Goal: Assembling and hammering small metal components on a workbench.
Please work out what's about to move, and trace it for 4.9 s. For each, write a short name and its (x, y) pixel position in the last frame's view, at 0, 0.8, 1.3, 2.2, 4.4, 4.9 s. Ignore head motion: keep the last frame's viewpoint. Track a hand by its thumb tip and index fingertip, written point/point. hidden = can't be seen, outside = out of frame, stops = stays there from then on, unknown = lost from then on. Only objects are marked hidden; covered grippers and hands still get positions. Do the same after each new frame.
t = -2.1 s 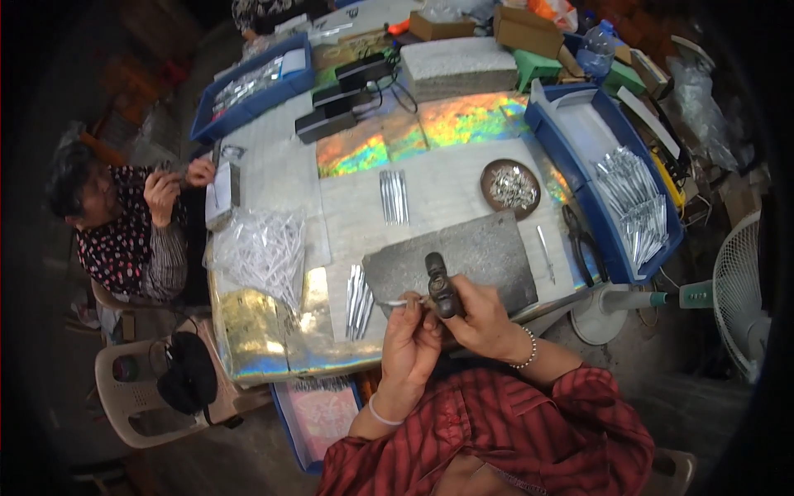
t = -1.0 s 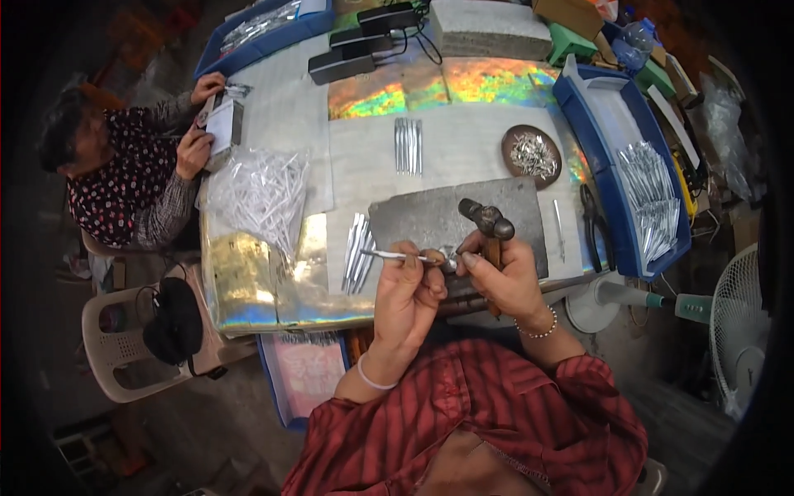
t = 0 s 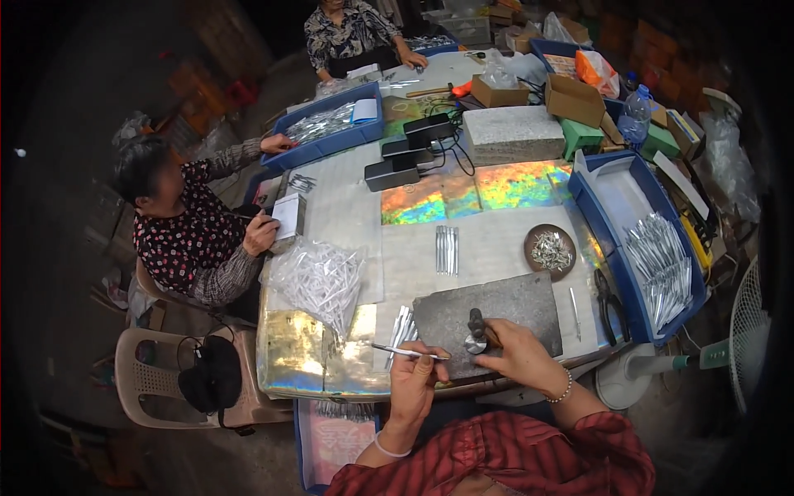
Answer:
ball-peen hammer with wooden handle: (485, 335) (526, 325) (525, 337) (523, 322) (531, 323) (527, 313)
slim silver metal compass leg: (409, 353) (417, 348) stops
left hand: (425, 357)/(425, 351) (438, 353)/(437, 349) stops
right hand: (480, 357)/(488, 328) (521, 326)/(513, 319) (507, 355)/(507, 343) (525, 335)/(526, 308) (629, 488)/outside (539, 335)/(537, 309)

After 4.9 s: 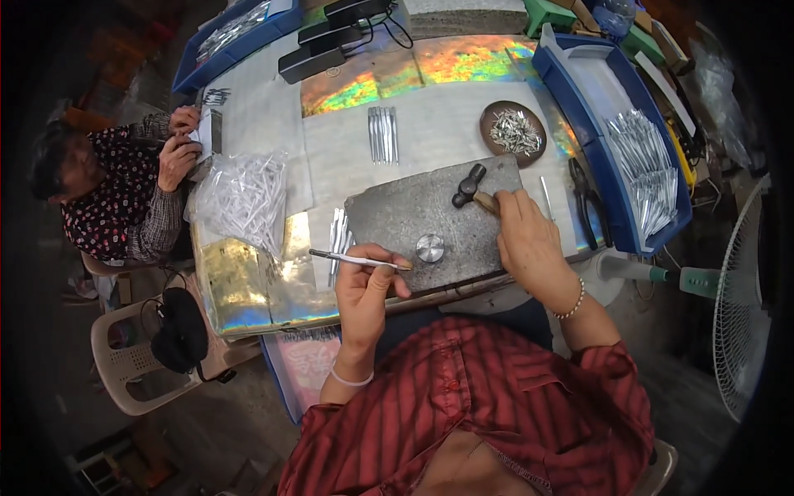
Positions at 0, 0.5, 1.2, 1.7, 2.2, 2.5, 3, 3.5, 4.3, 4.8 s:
ball-peen hammer with wooden handle: (491, 206) (489, 231) (482, 238) (482, 238) (481, 238) (482, 238) (481, 238) (454, 298) (506, 291) (638, 387)
slim silver metal compass leg: (360, 260) (366, 249) (385, 249) (385, 249) (385, 249) (387, 249) (432, 276) (438, 268) (442, 263) (444, 261)
left hand: (387, 266)/(384, 254) (396, 254)/(391, 245) (413, 254)/(411, 247) unknown
right hand: (508, 233)/(503, 201) (479, 253)/(475, 236) (477, 261)/(471, 243) (475, 258)/(476, 245) (475, 260)/(473, 244) (474, 258)/(479, 246) (474, 259)/(477, 246) (454, 300)/(450, 279) (519, 320)/(502, 266) (545, 339)/(528, 298)

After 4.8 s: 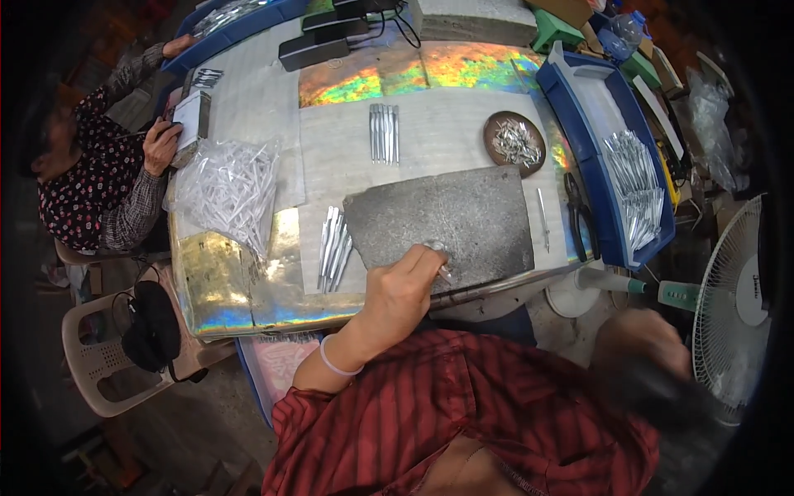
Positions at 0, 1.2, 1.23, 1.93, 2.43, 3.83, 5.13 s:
ball-peen hammer with wooden handle: (645, 378) (482, 229) stops
slim silver metal compass leg: (443, 268) (371, 234) (374, 231) (398, 223) (392, 227) (409, 262) (412, 274)
silver metal compass leg with needle tip: (543, 219) (543, 219) (543, 219) (533, 201) (540, 198) stops
left hand: (420, 274)/(437, 263) (398, 243)/(407, 242) (401, 243)/(409, 242) (416, 242)/(405, 213) (413, 254)/(408, 227) (410, 266)/(417, 243) (412, 276)/(419, 262)
right hand: (554, 342)/(544, 304) (507, 241)/(509, 213) (513, 239)/(517, 210) (540, 211)/(541, 193) (543, 208)/(547, 206) (536, 200)/(540, 199) (533, 197)/(538, 196)

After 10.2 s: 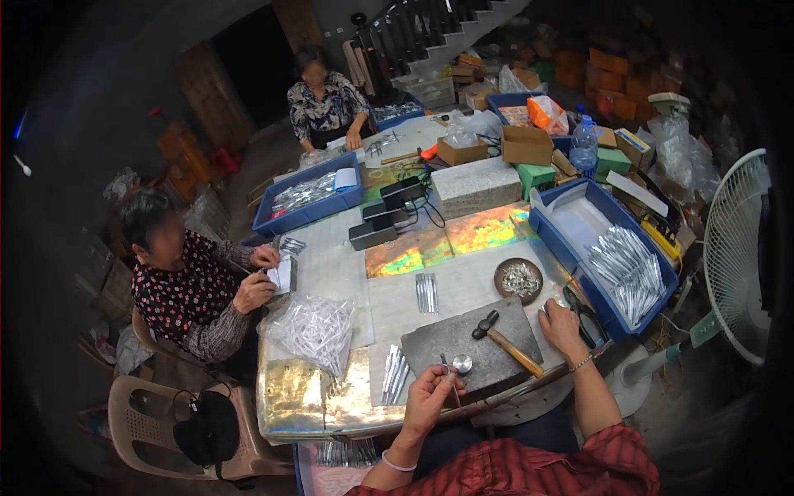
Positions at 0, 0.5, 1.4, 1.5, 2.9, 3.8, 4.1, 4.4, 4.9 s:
slim silver metal compass leg: (449, 378) (446, 380) (452, 371) (453, 372) (469, 395) (476, 402) (475, 403) (473, 393) (473, 389)
silver metal compass leg with needle tip: hidden hidden (484, 357) (480, 360) (472, 392) (479, 401) (479, 403) (479, 394) (481, 390)
left hand: (449, 376)/(453, 370) (447, 380)/(449, 371) (452, 375)/(454, 366) (452, 376)/(454, 369) (472, 387)/(471, 385) (477, 397)/(474, 396) (477, 395)/(471, 395) (478, 388)/(478, 390) (480, 377)/(479, 381)
right hand: (543, 313)/(551, 312) (545, 306)/(553, 308) (482, 355)/(480, 352) (477, 360)/(476, 355) (470, 373)/(478, 373) (476, 384)/(482, 383) (472, 380)/(481, 382) (467, 361)/(476, 366) (473, 353)/(480, 362)

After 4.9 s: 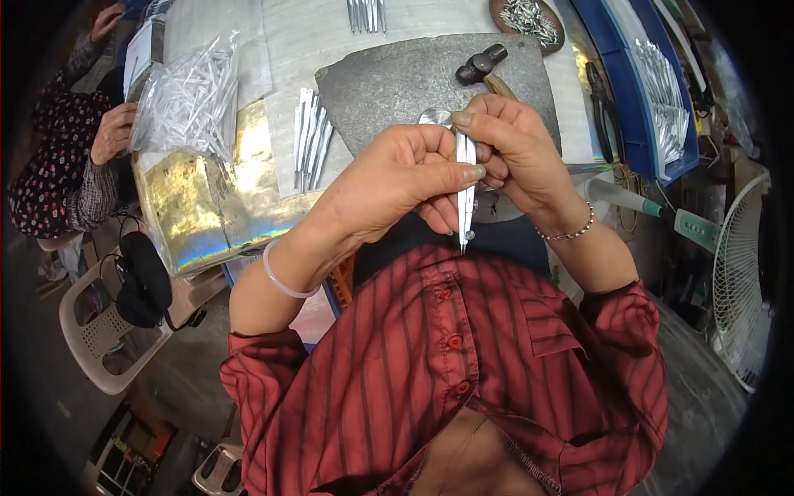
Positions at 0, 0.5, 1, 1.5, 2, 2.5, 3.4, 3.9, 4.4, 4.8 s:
ball-peen hammer with wooden handle: (502, 89) (502, 89) (502, 89) (515, 92) (529, 104) (529, 113) (528, 114) (495, 141) (592, 121) (580, 152)
slim silver metal compass leg: (462, 188) (473, 189) (360, 142) (366, 137) (383, 114) (384, 114) (399, 138) (422, 136) (447, 134) (441, 139)
silver metal compass leg with needle tip: (471, 188) (483, 187) (573, 109) (569, 97) stops
left hand: (479, 168)/(471, 173) (490, 174)/(484, 173) (379, 151)/(367, 141) (396, 156)/(394, 147) (422, 133)/(417, 125) (419, 127)/(415, 121) (425, 142)/(429, 129) (443, 160)/(446, 129) (430, 140)/(447, 125) (430, 141)/(446, 129)
right hand: (465, 115)/(475, 134) (486, 114)/(492, 126) (563, 69)/(572, 74) (519, 130)/(522, 97) (518, 128)/(522, 108) (517, 135)/(518, 121) (514, 138)/(512, 120) (481, 173)/(476, 132) (573, 194)/(555, 117) (567, 220)/(567, 114)

